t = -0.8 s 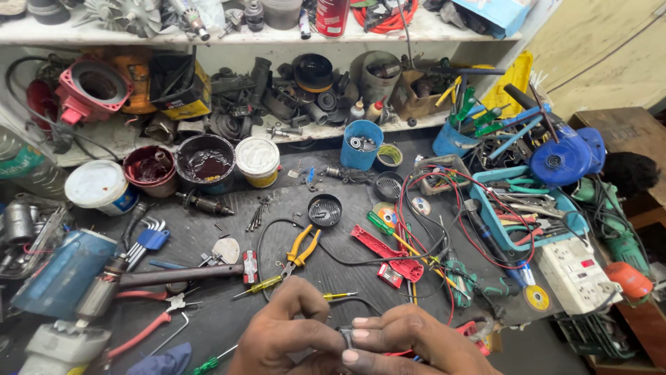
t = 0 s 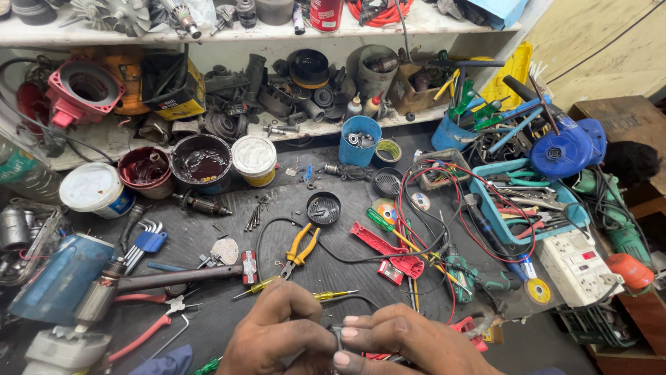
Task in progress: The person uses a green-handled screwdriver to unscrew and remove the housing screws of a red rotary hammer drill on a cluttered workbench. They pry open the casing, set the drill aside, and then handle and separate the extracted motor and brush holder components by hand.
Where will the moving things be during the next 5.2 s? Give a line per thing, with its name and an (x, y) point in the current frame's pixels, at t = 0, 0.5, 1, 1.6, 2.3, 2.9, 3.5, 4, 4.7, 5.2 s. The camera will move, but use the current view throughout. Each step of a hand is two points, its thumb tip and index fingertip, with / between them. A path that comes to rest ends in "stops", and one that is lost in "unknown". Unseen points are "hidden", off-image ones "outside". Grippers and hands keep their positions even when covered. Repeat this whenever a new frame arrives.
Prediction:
black brush holder assembly with brass fittings: (335, 344) (356, 347) (397, 341) (399, 338) (415, 307) (436, 316) (428, 297) (346, 312) (339, 301) (344, 319)
left hand: (335, 355)/(326, 344) (349, 367)/(345, 341) (355, 369)/(366, 361) (364, 366)/(375, 347) (401, 336)/(392, 321) (413, 342)/(401, 343) (397, 326)/(391, 292) (338, 318)/(336, 312) (323, 308)/(331, 306) (337, 322)/(337, 313)
right hand: outside/(358, 346) (400, 374)/(374, 349) (423, 360)/(395, 324) (425, 363)/(398, 300) (438, 352)/(424, 307) (460, 347)/(442, 297) (432, 332)/(436, 293) (360, 360)/(367, 318) (351, 354)/(363, 315) (355, 365)/(366, 317)

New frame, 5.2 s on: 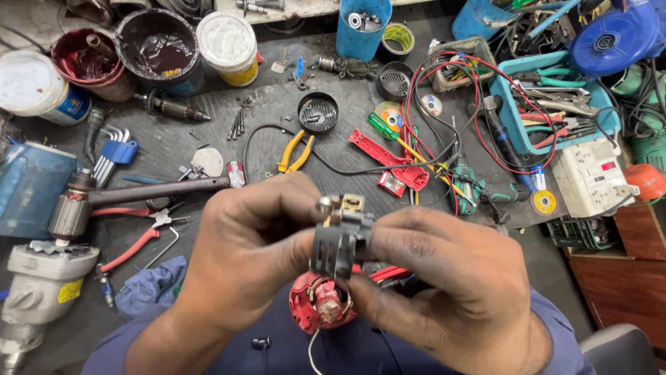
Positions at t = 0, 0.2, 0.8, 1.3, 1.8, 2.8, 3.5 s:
black brush holder assembly with brass fittings: (339, 237) (345, 266) (347, 316) (320, 313) (325, 314) (421, 315) (463, 280)
left hand: (332, 241)/(332, 229) (342, 266)/(321, 223) (319, 315)/(300, 286) (296, 324)/(304, 270) (301, 296)/(320, 259) (373, 332)/(371, 297) (382, 284)/(410, 239)
right hand: (351, 284)/(365, 237) (357, 304)/(357, 261) (372, 356)/(365, 312) (340, 352)/(344, 306) (361, 307)/(355, 258) (435, 287)/(444, 246) (470, 269)/(488, 231)

